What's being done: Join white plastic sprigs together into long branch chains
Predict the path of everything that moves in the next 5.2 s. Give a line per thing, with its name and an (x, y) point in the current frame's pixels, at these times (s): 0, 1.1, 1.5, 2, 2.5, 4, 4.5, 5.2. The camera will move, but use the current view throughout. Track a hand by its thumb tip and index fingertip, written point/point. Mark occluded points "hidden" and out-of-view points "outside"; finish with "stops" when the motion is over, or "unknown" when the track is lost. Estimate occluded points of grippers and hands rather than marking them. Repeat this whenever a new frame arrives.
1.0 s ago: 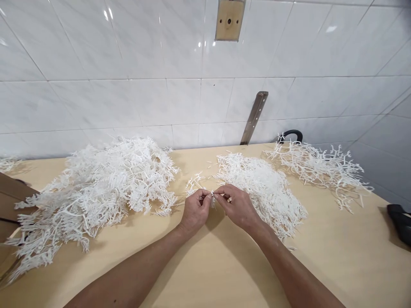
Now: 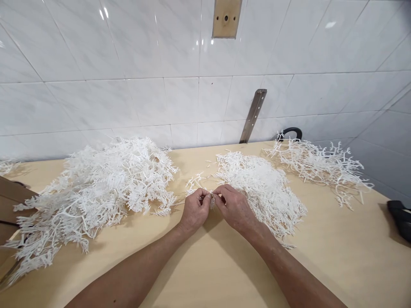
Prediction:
left hand: (212, 195)/(212, 201) (209, 190)/(209, 197) (210, 189)/(211, 195) (211, 194)/(211, 199) (211, 195)/(209, 203) (212, 201)/(213, 206) (211, 201)/(209, 208) (206, 202)/(205, 208)
right hand: (217, 194)/(214, 196) (226, 188)/(223, 187) (215, 199)/(212, 200) (211, 199)/(214, 203) (213, 198)/(217, 205) (216, 199)/(216, 205) stops

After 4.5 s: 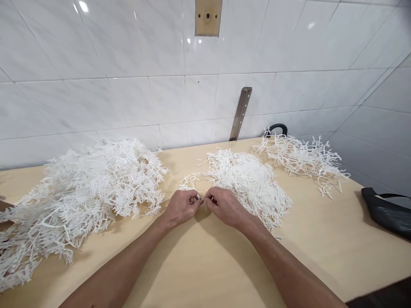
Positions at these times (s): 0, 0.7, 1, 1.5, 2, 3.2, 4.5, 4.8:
left hand: (201, 201)/(199, 207) (196, 201)/(195, 208) (195, 196)/(192, 202) (203, 197)/(197, 204) (200, 201)/(196, 208) (200, 201)/(199, 207) (201, 200)/(200, 206) (202, 194)/(201, 199)
right hand: (209, 200)/(208, 204) (208, 199)/(206, 204) (204, 195)/(204, 200) (204, 195)/(203, 199) (207, 200)/(206, 203) (207, 199)/(207, 204) (221, 187)/(219, 190) (225, 184)/(221, 181)

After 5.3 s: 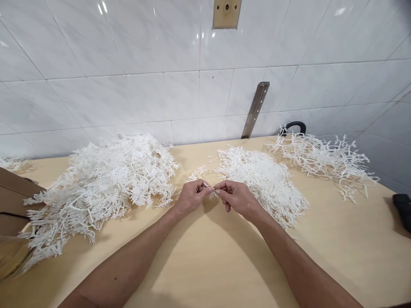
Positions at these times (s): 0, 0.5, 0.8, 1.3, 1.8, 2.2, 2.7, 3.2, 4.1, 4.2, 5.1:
right hand: (217, 191)/(215, 191) (215, 192)/(219, 197) (214, 192)/(220, 197) (216, 191)/(222, 198) (215, 192)/(219, 198) (216, 187)/(222, 198) (214, 193)/(215, 196) (213, 190)/(216, 195) (223, 189)/(223, 190) (226, 183)/(228, 185) (214, 193)/(216, 198)

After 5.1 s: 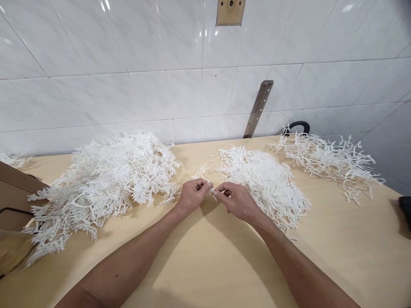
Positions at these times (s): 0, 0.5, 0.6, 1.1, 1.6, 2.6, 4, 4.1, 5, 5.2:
left hand: (213, 183)/(209, 192) (219, 192)/(214, 191) (219, 191)/(211, 193) (217, 193)/(217, 193) (218, 191)/(207, 199) (220, 191)/(208, 197) (213, 183)/(206, 194) (214, 184)/(209, 194) (218, 189)/(217, 194) (215, 185)/(217, 191)
right hand: (215, 192)/(217, 197) (217, 192)/(220, 197) (216, 192)/(220, 198) (215, 189)/(219, 197) (216, 191)/(220, 200) (217, 193)/(218, 197) (219, 187)/(217, 187) (219, 187)/(216, 189) (241, 180)/(239, 182) (252, 174)/(252, 173)

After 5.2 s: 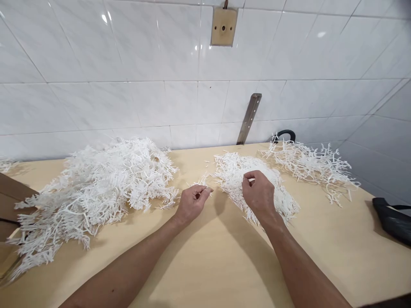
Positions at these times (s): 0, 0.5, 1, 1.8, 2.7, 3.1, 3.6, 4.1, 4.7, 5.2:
white plastic sprig: (201, 181) (205, 193) (207, 194) (209, 192) (211, 192) (214, 193) (212, 193) stops
left hand: (211, 190)/(213, 195) (206, 182)/(208, 187) (206, 191)/(208, 185) (202, 193)/(209, 190) (205, 195)/(206, 201) (208, 200)/(213, 200) (215, 197)/(212, 196) (210, 193)/(208, 204) (212, 191)/(206, 191) (211, 195)/(207, 194)
right hand: (246, 179)/(245, 178) (227, 181)/(227, 181) (214, 189)/(212, 191) (215, 192)/(214, 190) (216, 191)/(218, 191) (218, 194)/(217, 189) (217, 197)/(215, 192) (215, 194)/(215, 192) (214, 187)/(216, 193) (211, 193)/(214, 198)

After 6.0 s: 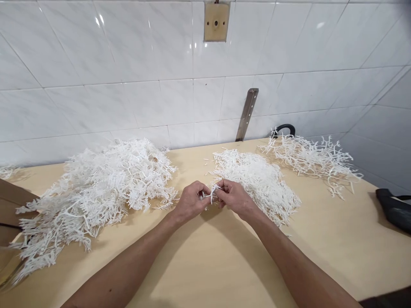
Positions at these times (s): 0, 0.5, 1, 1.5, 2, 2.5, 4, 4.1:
white plastic sprig: (213, 192) (207, 193) (206, 195) (205, 195) (205, 194) (206, 200) stops
left hand: (213, 197)/(209, 197) (207, 186)/(205, 193) (209, 188)/(207, 190) (207, 185)/(204, 194) (205, 184)/(200, 194) (211, 189)/(207, 195) (209, 189)/(201, 199) (208, 190)/(201, 199)

